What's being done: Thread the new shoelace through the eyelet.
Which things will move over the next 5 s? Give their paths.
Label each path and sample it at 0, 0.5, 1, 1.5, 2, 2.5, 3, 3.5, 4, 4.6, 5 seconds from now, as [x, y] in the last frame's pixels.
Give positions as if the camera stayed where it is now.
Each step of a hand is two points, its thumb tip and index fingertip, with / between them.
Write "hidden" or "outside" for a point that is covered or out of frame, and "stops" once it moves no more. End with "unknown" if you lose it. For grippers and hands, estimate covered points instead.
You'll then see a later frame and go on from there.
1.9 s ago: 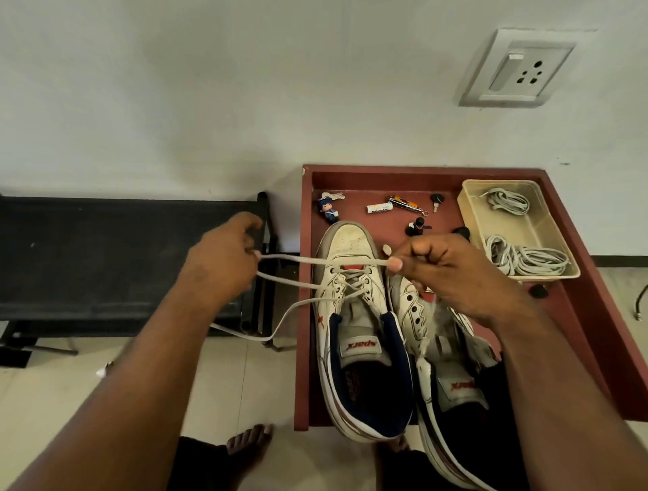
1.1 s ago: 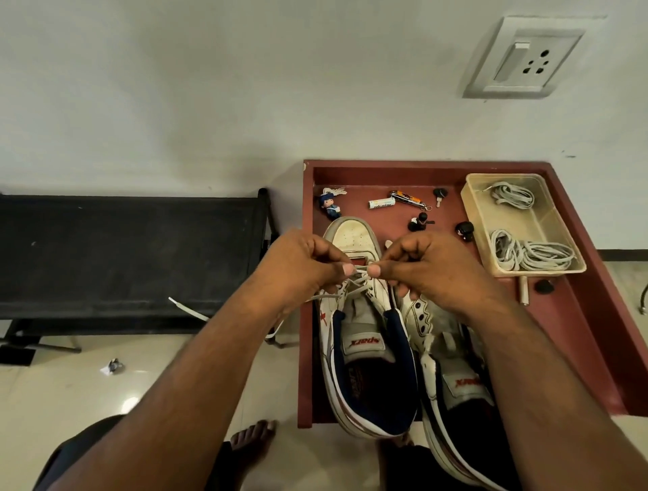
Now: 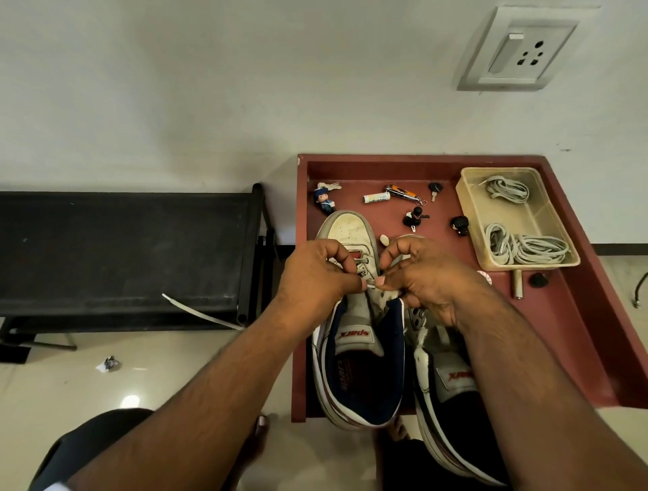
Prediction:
white shoelace: [367, 276] [365, 274] [368, 278] [365, 281] [361, 281] [355, 276] [354, 273] [389, 266] [378, 271] [372, 278] [367, 276]
left hand: [362, 289]/[352, 278] [355, 284]/[352, 277] [365, 291]/[361, 280] [356, 289]/[362, 272] [353, 289]/[361, 274] [352, 287]/[359, 262] [348, 286]/[353, 258] [411, 315]/[418, 267] [372, 258]/[376, 282] [362, 302]/[356, 272] [360, 293]/[353, 292]
right hand: [378, 288]/[381, 270] [378, 288]/[380, 273] [383, 292]/[374, 280] [381, 295]/[370, 286] [376, 294]/[373, 292] [404, 282]/[399, 284] [431, 286]/[435, 286] [424, 170]/[398, 118] [448, 241]/[448, 239] [385, 234]/[389, 238] [376, 260]/[377, 261]

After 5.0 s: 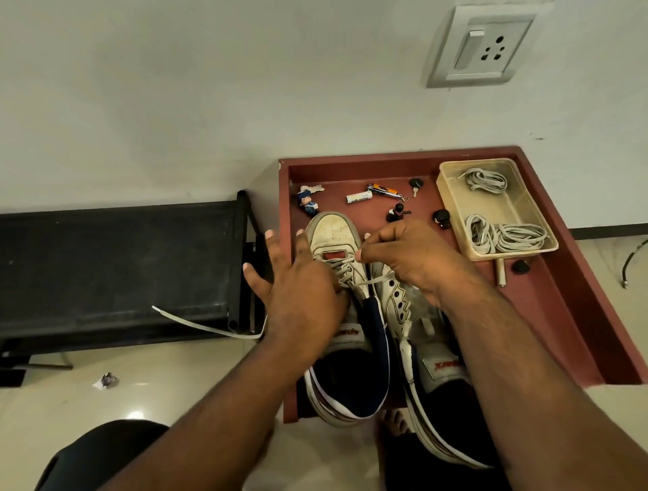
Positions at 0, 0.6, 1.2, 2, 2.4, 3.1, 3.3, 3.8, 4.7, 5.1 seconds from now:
white shoelace: [349, 273] [336, 265] [332, 268] [337, 273] [323, 273] [316, 277] [315, 278] [301, 289] [329, 276] [308, 287]
white sneaker with navy lining: [349, 319] [339, 310] [335, 312] [334, 313] [334, 313] [331, 312] [330, 313] [330, 319] stops
left hand: [345, 291]/[339, 290] [345, 275]/[338, 270] [336, 288]/[334, 279] [325, 283]/[311, 283] [306, 288]/[308, 291] [303, 285]/[307, 287] [304, 278]/[308, 287] [199, 299]/[187, 305] [292, 300]/[309, 289] [272, 321]/[262, 326]
right hand: [356, 257]/[358, 259] [353, 270]/[348, 274] [333, 281]/[331, 280] [349, 223]/[350, 218] [333, 284]/[325, 285] [324, 288]/[318, 288] [321, 286]/[315, 286] [320, 292]/[316, 293] [317, 286]/[305, 265] [313, 290]/[304, 276]

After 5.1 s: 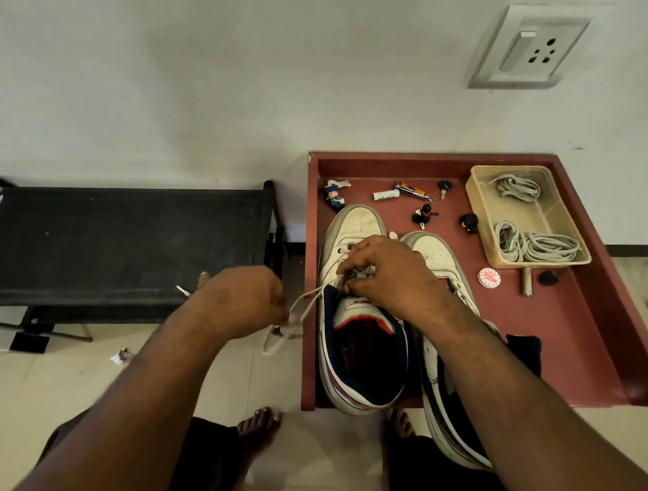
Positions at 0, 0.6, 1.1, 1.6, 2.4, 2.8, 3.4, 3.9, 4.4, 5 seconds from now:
white shoelace: [334, 280] [343, 271] [330, 270] [327, 221] [355, 261] [355, 266] [361, 264] [360, 262] [360, 255] [375, 249]
white sneaker with navy lining: [361, 311] [357, 311] [357, 311] [357, 311] [357, 311] [357, 311] [360, 307] [362, 305] [367, 301] [377, 296]
left hand: [296, 310]/[285, 315] [286, 268]/[264, 272] [312, 209]/[324, 209] [327, 203]/[337, 192] [323, 232]/[331, 226] [348, 251]/[351, 247] [354, 268]/[358, 266] [352, 276]/[356, 271] [366, 273]/[361, 270] [379, 256]/[382, 255]
right hand: [339, 283]/[331, 269] [364, 279]/[360, 260] [303, 285]/[296, 251] [311, 231]/[323, 240] [375, 241]/[379, 231] [361, 251]/[361, 242] [370, 279]/[366, 276] [360, 282]/[362, 280] [368, 277]/[360, 265] [377, 251]/[379, 247]

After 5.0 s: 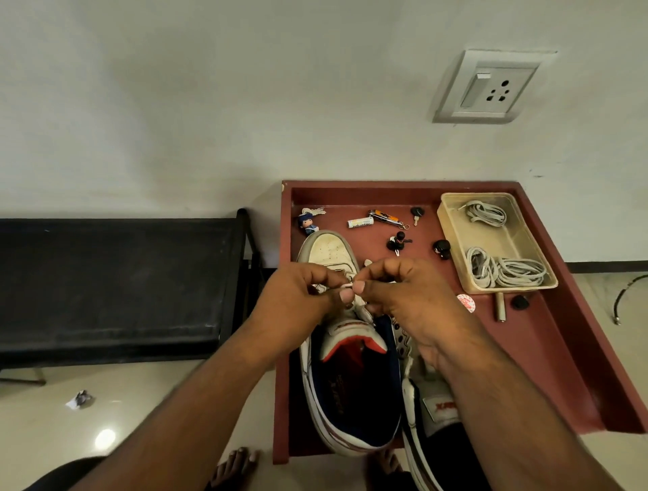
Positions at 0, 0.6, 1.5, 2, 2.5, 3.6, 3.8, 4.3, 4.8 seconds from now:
white shoelace: [347, 284] [357, 307] [361, 307] [364, 313] [355, 310] [338, 304] [336, 304] [430, 311] [360, 290]
left hand: [352, 292]/[355, 290] [355, 313]/[354, 318] [357, 309]/[356, 309] [355, 316]/[358, 309] [343, 318]/[349, 300] [313, 320]/[316, 322] [277, 317]/[278, 323] [397, 361]/[407, 342] [336, 295]/[333, 306]
right hand: [349, 286]/[352, 282] [365, 311]/[379, 288] [372, 314]/[357, 297] [380, 317]/[368, 303] [401, 317]/[392, 292] [381, 314]/[368, 315] [378, 328]/[380, 331] [451, 305]/[417, 277] [436, 256]/[433, 244]

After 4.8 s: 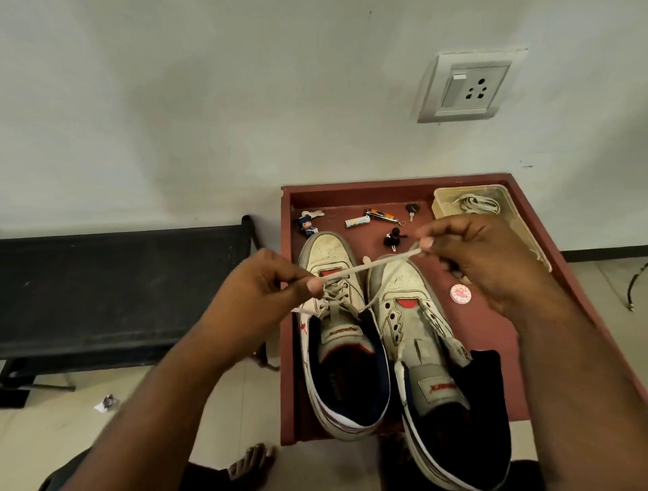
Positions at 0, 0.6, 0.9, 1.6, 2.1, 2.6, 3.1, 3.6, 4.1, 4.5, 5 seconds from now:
white shoelace: [349, 280] [338, 294] [335, 289] [321, 294] [316, 307] [317, 308] [334, 295] [328, 296] [317, 297] [368, 260] [333, 284]
left hand: [324, 284]/[324, 294] [333, 299]/[334, 297] [332, 300]/[315, 309] [312, 303]/[316, 313] [227, 345]/[219, 339] [251, 356]/[249, 353] [306, 333]/[308, 331] [300, 307]/[301, 298] [260, 270]/[263, 268] [356, 270]/[359, 204] [328, 273]/[330, 229]
right hand: [420, 246]/[416, 235] [344, 304]/[333, 260] [350, 279]/[340, 276] [320, 308]/[320, 312] [314, 312]/[318, 309] [323, 313]/[323, 304] [344, 311]/[334, 262] [342, 305]/[340, 300] [329, 283]/[331, 280] [349, 259]/[347, 221] [347, 270]/[348, 275]

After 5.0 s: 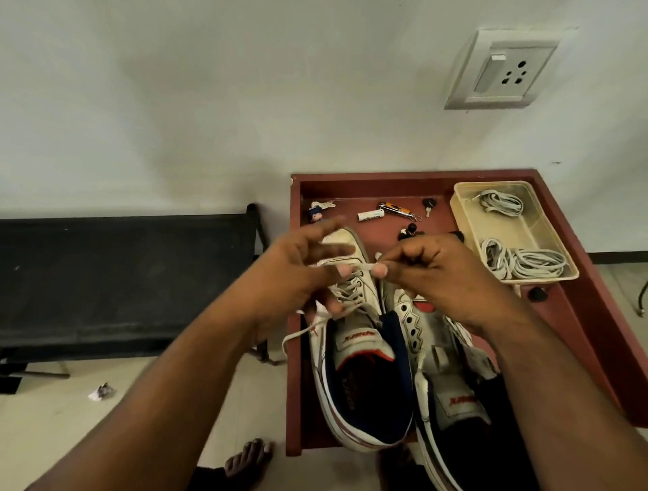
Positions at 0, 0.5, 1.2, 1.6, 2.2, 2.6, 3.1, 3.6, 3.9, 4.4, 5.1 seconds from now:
white shoelace: [352, 283] [369, 286] [359, 301] [358, 290] [362, 293] [359, 290] [356, 296] [350, 298] [353, 300] [347, 297] [347, 296]
left hand: [348, 271]/[350, 223] [372, 287]/[371, 260] [365, 277]/[366, 278] [374, 310]/[369, 304] [376, 305]/[375, 311] [378, 307]/[372, 302] [355, 309]/[353, 263] [314, 308]/[322, 277] [309, 318]/[296, 323] [325, 304]/[331, 302] [265, 277]/[262, 288]
right hand: [371, 270]/[369, 274] [372, 283]/[386, 281] [384, 290]/[389, 292] [388, 321]/[386, 295] [383, 305]/[387, 295] [393, 309]/[376, 302] [385, 320]/[370, 306] [397, 319]/[380, 309] [412, 307]/[416, 320] [369, 302]/[374, 302] [406, 252]/[398, 250]

